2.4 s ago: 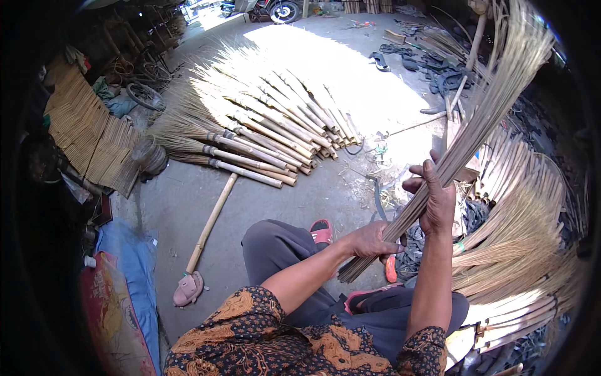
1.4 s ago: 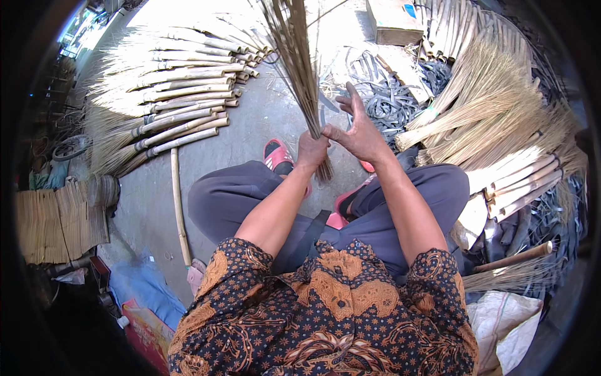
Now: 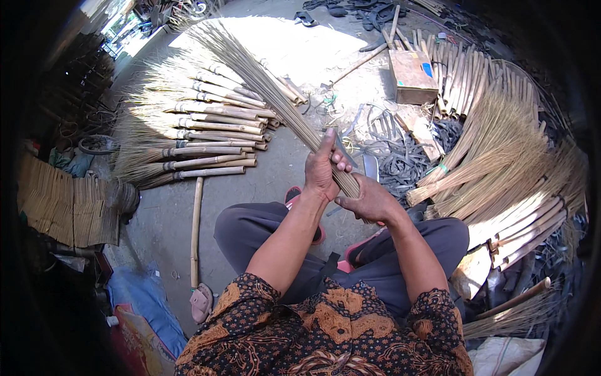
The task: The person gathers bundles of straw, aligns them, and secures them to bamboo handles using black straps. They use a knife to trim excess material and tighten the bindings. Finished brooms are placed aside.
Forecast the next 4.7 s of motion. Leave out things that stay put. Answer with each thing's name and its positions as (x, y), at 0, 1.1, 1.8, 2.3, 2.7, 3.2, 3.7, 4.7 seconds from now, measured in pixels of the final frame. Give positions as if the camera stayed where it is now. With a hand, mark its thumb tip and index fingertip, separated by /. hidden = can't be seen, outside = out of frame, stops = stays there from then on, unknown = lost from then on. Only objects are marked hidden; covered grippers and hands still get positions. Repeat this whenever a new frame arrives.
bundle of straw: (282, 105) (210, 95) (198, 104) (209, 88) (142, 160) (173, 193) (251, 113) (231, 143)
bamboo broom handle with straw tuft: hidden (535, 227) (538, 225) (528, 151) (350, 87) (283, 198) (273, 182) (273, 182)
left hand: (329, 130)/(331, 148) (236, 91)/(235, 104) (217, 96)/(220, 108) (232, 80)/(236, 94) (151, 137)/(161, 140) (206, 178)/(213, 184) (304, 157)/(297, 149) (251, 146)/(262, 144)
right hand: (339, 205)/(346, 193) (498, 243)/(495, 250) (513, 241)/(506, 236) (473, 163)/(472, 167) (355, 162)/(366, 160) (337, 222)/(343, 210) (294, 170)/(293, 162) (285, 173)/(295, 160)

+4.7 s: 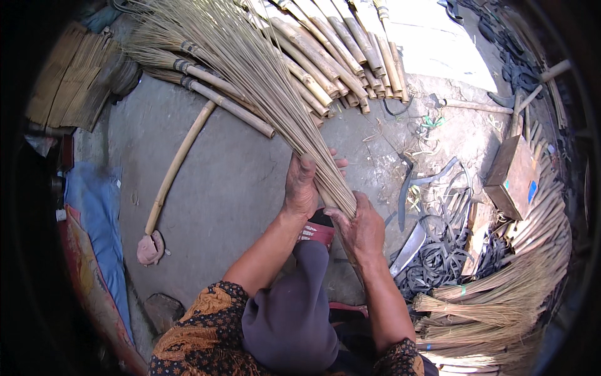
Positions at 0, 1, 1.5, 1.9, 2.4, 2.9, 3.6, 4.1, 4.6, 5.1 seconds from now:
bundle of straw: (277, 108) (291, 138) (300, 134) (306, 130) (306, 128) (308, 132) (309, 130) (293, 223) (310, 221) (314, 223)
bamboo broom handle with straw tuft: (329, 199) (347, 222) (344, 226) (346, 223) (346, 222) (349, 224) (363, 222) (412, 254) (396, 204) (395, 209)
left hand: (308, 152)/(325, 146) (336, 167)/(330, 145) (337, 163)/(328, 151) (338, 168)/(337, 156) (341, 163)/(335, 155) (340, 161)/(330, 150) (327, 178)/(306, 168) (316, 239)/(320, 219) (324, 233)/(321, 215) (322, 238)/(318, 219)
right hand: (328, 212)/(352, 196) (316, 218)/(321, 168) (319, 209)/(328, 175) (321, 208)/(325, 181) (325, 202)/(335, 181) (322, 202)/(328, 183) (331, 204)/(338, 184) (341, 244)/(341, 229) (431, 255)/(432, 255) (418, 264)/(424, 259)

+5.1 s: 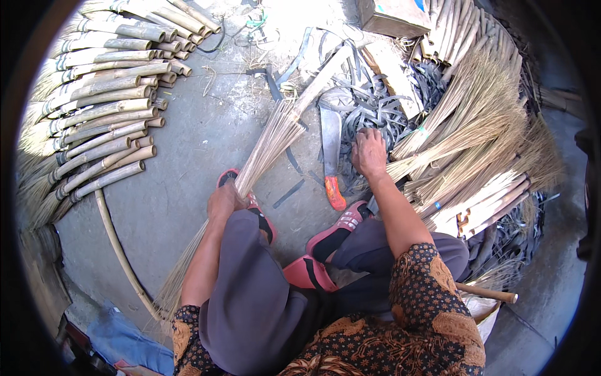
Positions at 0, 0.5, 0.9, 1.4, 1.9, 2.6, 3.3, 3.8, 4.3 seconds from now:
bundle of straw: (230, 196) (224, 217) (221, 221) (240, 221) (239, 213) (243, 206) (242, 210) (246, 203) (240, 209)
bamboo broom handle with straw tuft: (289, 118) (294, 123) (291, 125) (329, 125) (308, 122) (306, 117) (313, 124) (313, 123) (308, 123)
black rubber strap: (362, 134) (252, 179) (249, 185) (273, 197) (239, 161) (272, 198) (260, 184) stops
left hand: (247, 200)/(232, 188) (242, 190)/(232, 181) (244, 195)/(240, 186) (266, 227)/(275, 217) (263, 198)/(255, 192) (269, 190)/(262, 185) (271, 196)/(259, 184) (267, 197)/(255, 183) (270, 186)/(259, 183)
right hand: (354, 144)/(356, 136) (254, 180)/(253, 179) (256, 189)/(261, 188) (265, 176)/(264, 170) (239, 170)/(253, 179) (286, 219)/(284, 227) (266, 181)/(265, 174) (263, 180)/(268, 178) (273, 200)/(280, 201)

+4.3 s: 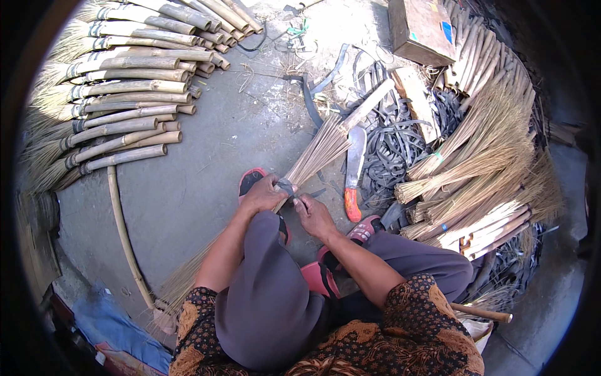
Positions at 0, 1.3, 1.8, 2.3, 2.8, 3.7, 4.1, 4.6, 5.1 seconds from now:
bundle of straw: (258, 209) (258, 206) (256, 206) (257, 209) (247, 216) (233, 232) (233, 227) (227, 235) (216, 246)
bamboo broom handle with straw tuft: (335, 134) (334, 135) (332, 140) (339, 148) (336, 149) (342, 146) (337, 144) (338, 141) (334, 139)
large knife with orange handle: (353, 175) (353, 175) (352, 180) (353, 160) (355, 160) (344, 181) (355, 160) (330, 187) (343, 168)
left hand: (292, 190)/(280, 186) (301, 190)/(284, 176) (290, 196)/(281, 181) (286, 198)/(281, 184) (285, 194)/(281, 184) (303, 198)/(299, 187) (296, 198)/(284, 187) (302, 192)/(287, 184) (299, 194)/(291, 183)
right hand: (294, 203)/(300, 205) (312, 192)/(320, 191) (342, 191)/(344, 188) (362, 175)/(367, 174) (361, 173)/(365, 177) (359, 194)/(363, 193) (362, 180)/(366, 177) (346, 205)/(349, 201) (356, 189)/(358, 184)

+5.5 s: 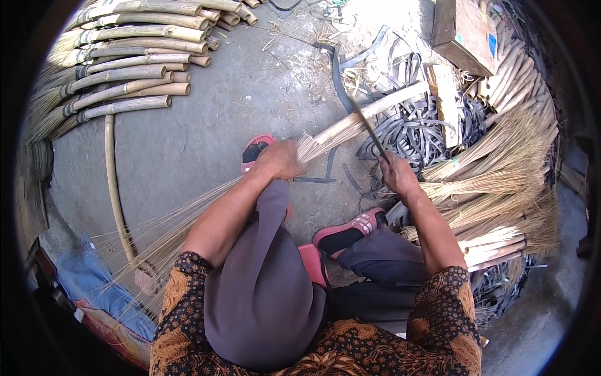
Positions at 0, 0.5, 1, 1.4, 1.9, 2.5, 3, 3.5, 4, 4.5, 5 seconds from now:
bundle of straw: (216, 199) (222, 198) (213, 197) (214, 194) (212, 196) (213, 197) (210, 197) (213, 195) (217, 195) (207, 199) (204, 202)
large knife with orange handle: (376, 141) (357, 150) (338, 162) (363, 146) (360, 157) (353, 154) (329, 162) (346, 157) (324, 161) (332, 158) (333, 155)
right hand: (381, 161)/(384, 159) (366, 169)/(369, 168) (352, 182)/(356, 181) (373, 170)/(374, 166) (360, 177)/(363, 176) (357, 181)/(360, 178) (337, 185)/(342, 184) (340, 178)/(342, 178) (335, 181)/(339, 181) (342, 180)/(345, 179) (346, 177)/(349, 176)

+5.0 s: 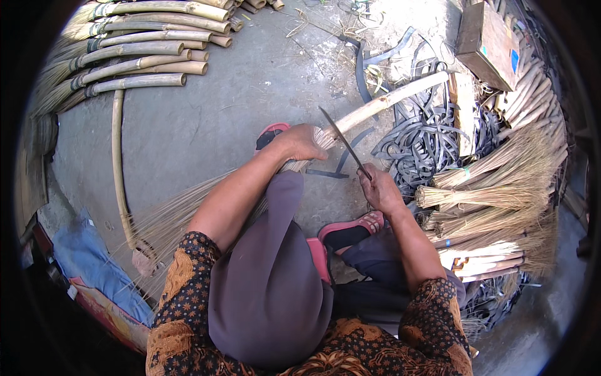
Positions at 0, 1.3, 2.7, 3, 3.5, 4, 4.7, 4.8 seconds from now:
bamboo broom handle with straw tuft: (374, 108) (373, 111) (372, 115) (375, 124) (375, 126) (371, 128) (370, 124) (370, 123)
large knife with orange handle: (349, 150) (346, 155) (346, 154) (340, 160) (390, 160) stops
left hand: (321, 159)/(316, 146) (315, 160)/(306, 147) (318, 164)/(316, 152) (320, 168)/(317, 163) (326, 167)/(321, 169) (319, 167)/(310, 152) (312, 158)/(306, 144) (308, 156)/(304, 143)
right hand: (360, 174)/(363, 173) (357, 179)/(359, 176) (347, 176)/(350, 177) (341, 181)/(343, 186) (347, 170)/(363, 131) (330, 154)/(319, 132) (328, 147)/(322, 135) (327, 148)/(322, 135)

